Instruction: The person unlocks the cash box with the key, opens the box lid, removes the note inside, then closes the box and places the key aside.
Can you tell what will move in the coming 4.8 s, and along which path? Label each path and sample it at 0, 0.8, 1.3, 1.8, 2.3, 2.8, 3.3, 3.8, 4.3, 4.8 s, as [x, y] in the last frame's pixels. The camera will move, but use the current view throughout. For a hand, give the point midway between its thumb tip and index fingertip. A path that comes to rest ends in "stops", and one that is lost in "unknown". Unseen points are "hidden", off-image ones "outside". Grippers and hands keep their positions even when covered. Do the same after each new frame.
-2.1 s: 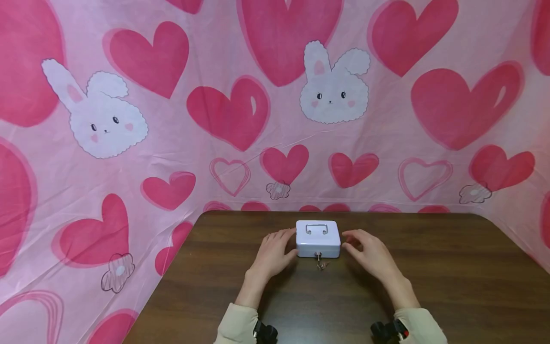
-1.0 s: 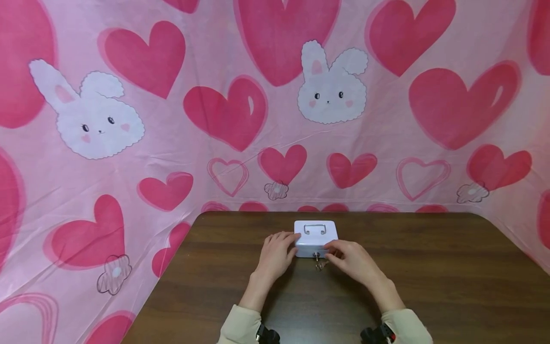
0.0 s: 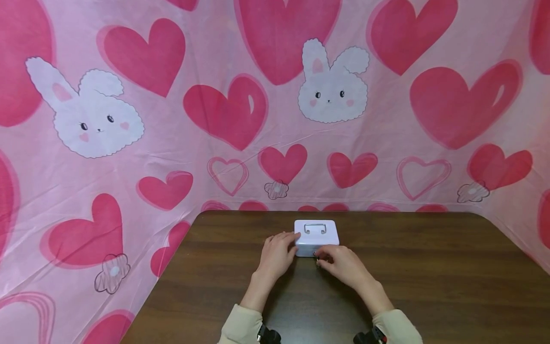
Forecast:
right hand: [317, 263] [320, 264] [320, 264] [320, 261] [330, 249] [341, 243] stops

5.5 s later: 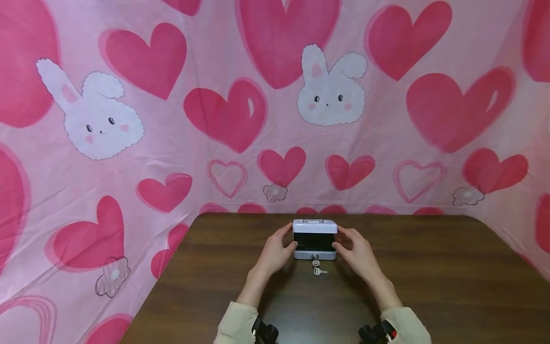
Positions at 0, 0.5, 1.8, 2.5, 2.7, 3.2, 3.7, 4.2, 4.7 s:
left hand: [294, 234] [296, 226] [295, 227] [293, 241] [293, 243] [293, 245] [296, 246] stops
right hand: [336, 237] [335, 227] [338, 224] [333, 244] [333, 246] [334, 247] [332, 248] stops

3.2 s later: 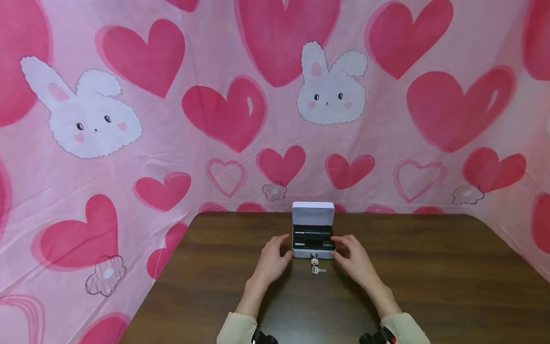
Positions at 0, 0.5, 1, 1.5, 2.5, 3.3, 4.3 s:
black plastic coin tray: [314, 238] [314, 238] [313, 237] [313, 237] [312, 236] [314, 236] [332, 233]
right hand: [333, 248] [331, 249] [330, 250] [329, 252] [331, 250] [334, 246] [353, 243]

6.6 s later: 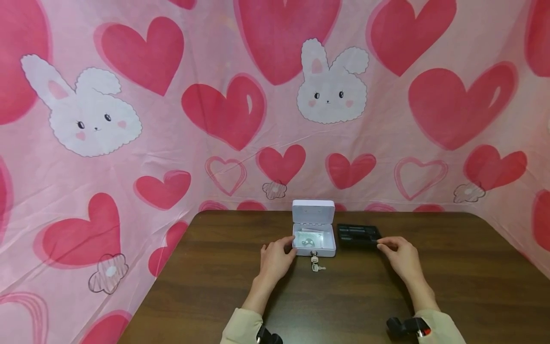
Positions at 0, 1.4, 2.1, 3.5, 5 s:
right hand: [381, 245] [381, 245] [378, 239] [334, 236] [319, 238]

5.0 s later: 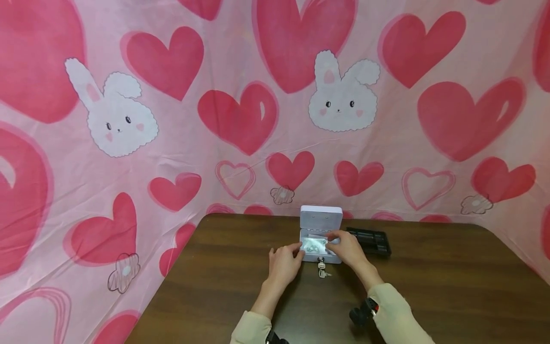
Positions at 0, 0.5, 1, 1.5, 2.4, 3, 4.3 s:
folded green note: [315, 246] [314, 246] [313, 245] [314, 245] [322, 238] [332, 238] [362, 246]
right hand: [327, 243] [323, 245] [324, 246] [324, 241] [336, 236] [349, 234] [379, 238]

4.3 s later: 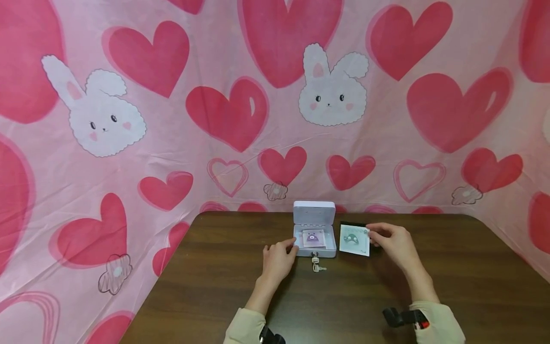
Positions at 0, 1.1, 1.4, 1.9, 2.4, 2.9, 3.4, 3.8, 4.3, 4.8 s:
folded green note: [354, 240] [357, 259] stops
right hand: [370, 231] [369, 251] [368, 252] [369, 249] [366, 246] [357, 244] [346, 239] [332, 238] [326, 236] [322, 238]

